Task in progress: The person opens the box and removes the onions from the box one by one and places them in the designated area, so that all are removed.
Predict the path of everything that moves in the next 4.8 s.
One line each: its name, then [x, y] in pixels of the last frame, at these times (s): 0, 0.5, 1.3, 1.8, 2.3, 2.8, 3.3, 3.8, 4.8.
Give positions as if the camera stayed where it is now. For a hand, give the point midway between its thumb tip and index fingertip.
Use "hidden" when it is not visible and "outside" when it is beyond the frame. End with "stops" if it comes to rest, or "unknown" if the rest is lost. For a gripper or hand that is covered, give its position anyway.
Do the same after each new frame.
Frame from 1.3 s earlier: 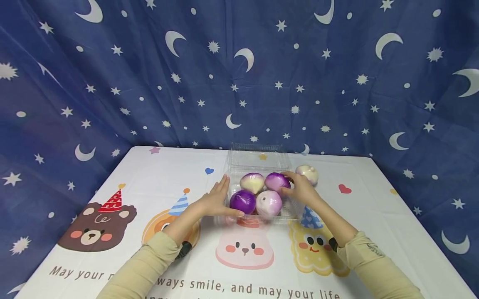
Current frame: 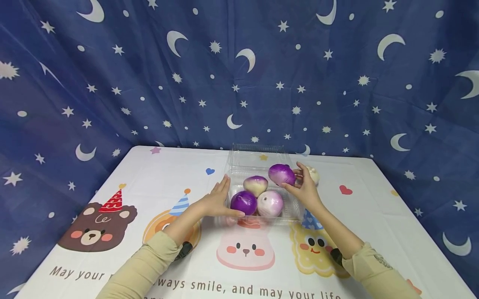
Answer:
dark purple onion: [282, 175] [283, 175] [289, 179] [293, 180] [307, 183] [320, 186] [329, 187] [332, 187] [331, 177]
right hand: [289, 173] [287, 177] [290, 182] [296, 176] [309, 183] [319, 186] [328, 186] [330, 186] [332, 176]

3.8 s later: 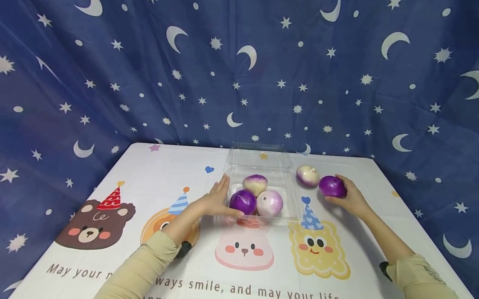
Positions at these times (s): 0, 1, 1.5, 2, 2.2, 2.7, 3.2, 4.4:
dark purple onion: [332, 187] [332, 177] stops
right hand: [331, 186] [332, 176] [331, 174] [331, 173] [331, 173] [335, 172] [337, 166] [315, 171]

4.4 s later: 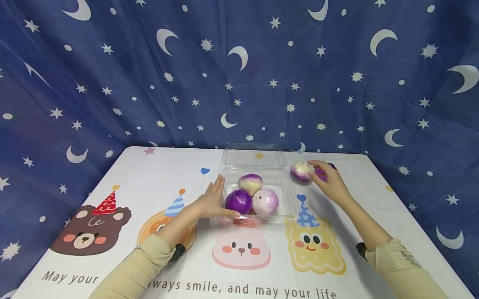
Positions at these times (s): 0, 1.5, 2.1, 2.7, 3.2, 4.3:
pale lilac onion: [265, 203] [265, 203] [265, 203] [265, 202] [267, 201] [272, 190]
right hand: [309, 168] [270, 204] [266, 207] [266, 206] [268, 204] [274, 192]

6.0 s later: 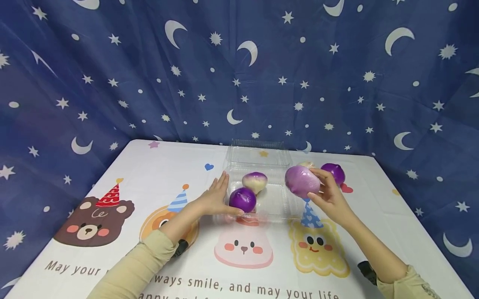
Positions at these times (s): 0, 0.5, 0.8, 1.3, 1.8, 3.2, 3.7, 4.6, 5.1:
pale lilac onion: [302, 181] [309, 185] [319, 180] [331, 176] [339, 174] [361, 163] [363, 166] [360, 172] [358, 174]
right hand: [308, 182] [311, 185] [323, 181] [332, 175] [342, 174] [364, 161] [365, 162] [364, 170] [362, 172]

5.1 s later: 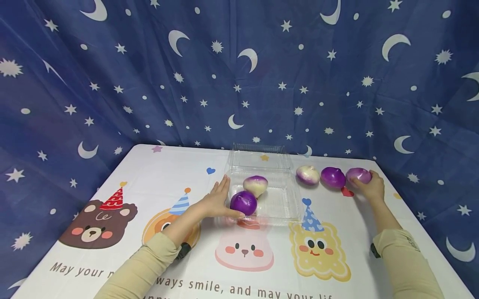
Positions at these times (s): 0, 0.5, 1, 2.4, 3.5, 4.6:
right hand: [363, 175] [363, 177] [362, 176] [344, 163] [274, 184] [259, 187]

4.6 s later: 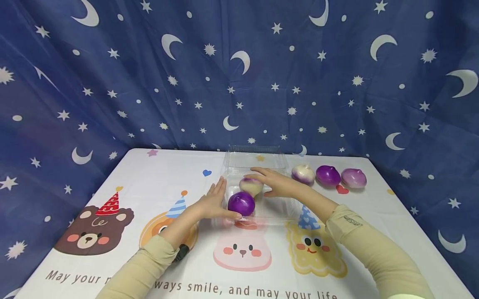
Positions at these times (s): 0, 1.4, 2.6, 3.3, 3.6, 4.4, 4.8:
cream and purple onion: [251, 185] [250, 185] [258, 178] [270, 177] [275, 178] [290, 178] [301, 177]
right hand: [255, 187] [249, 186] [257, 179] [271, 177] [275, 177] [291, 176] [302, 176]

